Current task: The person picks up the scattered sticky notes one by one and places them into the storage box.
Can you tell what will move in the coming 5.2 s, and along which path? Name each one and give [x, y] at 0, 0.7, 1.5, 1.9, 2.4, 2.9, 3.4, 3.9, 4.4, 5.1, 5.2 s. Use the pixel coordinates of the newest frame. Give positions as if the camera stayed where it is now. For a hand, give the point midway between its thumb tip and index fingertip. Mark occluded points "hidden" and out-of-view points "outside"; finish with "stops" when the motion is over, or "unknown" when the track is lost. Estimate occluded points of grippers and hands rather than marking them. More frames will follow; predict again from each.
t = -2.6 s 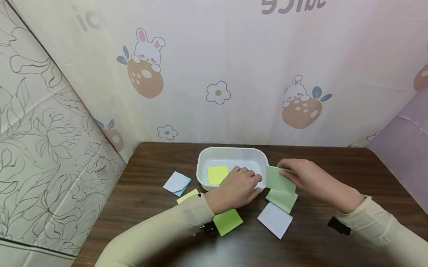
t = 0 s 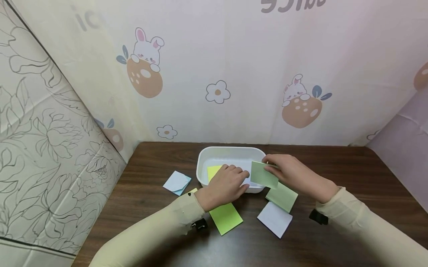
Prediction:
pale green sticky note pad: [265, 175] [261, 173] [258, 171] [258, 172] [256, 172] [253, 173] [251, 175] [249, 175] stops
left hand: [254, 183] [251, 180] [247, 176] [247, 176] [245, 175] [244, 174] [242, 174] [241, 174] [239, 173] stops
right hand: [270, 169] [267, 166] [263, 165] [263, 166] [260, 165] [258, 166] [256, 169] stops

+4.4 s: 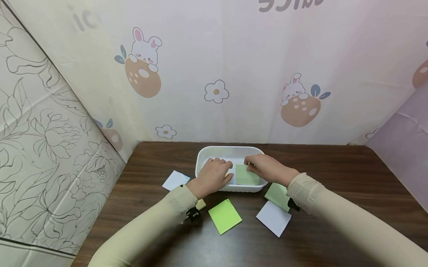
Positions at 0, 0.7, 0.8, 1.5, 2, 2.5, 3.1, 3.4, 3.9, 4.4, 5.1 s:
right hand: [253, 170] [252, 168] [251, 169] [251, 169] [250, 170] [248, 167] [246, 167] [246, 168] [243, 172] [242, 175] [240, 178]

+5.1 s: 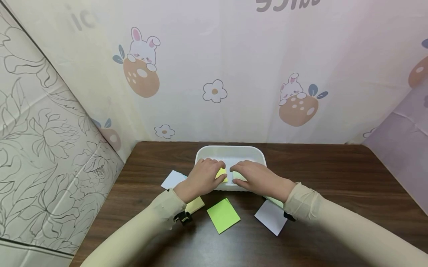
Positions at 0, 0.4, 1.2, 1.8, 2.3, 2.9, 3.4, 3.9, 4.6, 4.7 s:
left hand: [232, 173] [233, 174] [228, 175] [219, 173] [213, 172] [204, 171] [197, 172] [188, 173] [182, 177] [181, 178]
right hand: [238, 177] [237, 180] [233, 184] [228, 191] [225, 198] [223, 204] [218, 207] [214, 210] [206, 212] [205, 213]

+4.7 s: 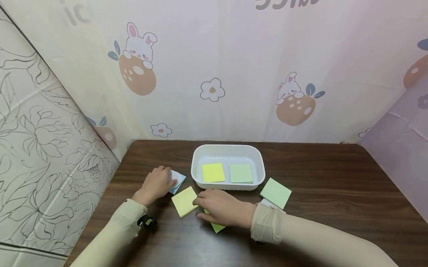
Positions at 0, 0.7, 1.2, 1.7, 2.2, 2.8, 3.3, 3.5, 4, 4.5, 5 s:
light blue sticky note pad: [173, 182] [173, 182] [172, 181] [170, 182] [165, 180] [162, 177] [162, 175] [163, 175] [163, 173] [165, 169] [169, 170]
left hand: [178, 177] [176, 180] [177, 178] [171, 173] [168, 168] [166, 164] [165, 162] [166, 162] [166, 160] [168, 156] [172, 156]

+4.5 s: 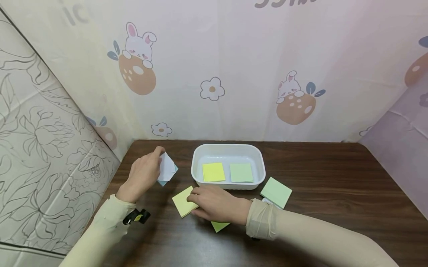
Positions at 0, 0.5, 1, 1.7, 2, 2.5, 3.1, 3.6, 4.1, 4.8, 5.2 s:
light blue sticky note pad: [165, 169] [169, 170] [172, 169] [178, 167] [181, 167] [186, 168] [192, 167] [195, 166] [198, 166] [201, 165] [202, 165]
left hand: [168, 156] [172, 156] [175, 155] [182, 153] [185, 153] [191, 153] [197, 153] [201, 152] [204, 153] [206, 151] [208, 150]
right hand: [198, 209] [198, 210] [201, 208] [203, 205] [205, 205] [207, 204] [213, 198] [218, 192] [222, 189] [227, 187] [229, 184]

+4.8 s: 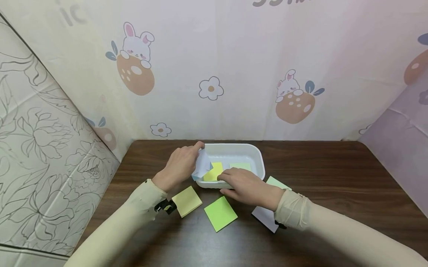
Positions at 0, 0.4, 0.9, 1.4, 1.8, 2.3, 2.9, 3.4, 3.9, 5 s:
light blue sticky note pad: [201, 165] [201, 165] [204, 164] [207, 165] [210, 169] [211, 171] stops
left hand: [206, 151] [207, 150] [211, 149] [215, 154] [220, 159] [222, 161] [226, 166] [226, 166] [226, 165] [231, 167]
right hand: [226, 187] [229, 184] [229, 183] [229, 183] [229, 183] [229, 184] [229, 183] [228, 184] [229, 180] [242, 173]

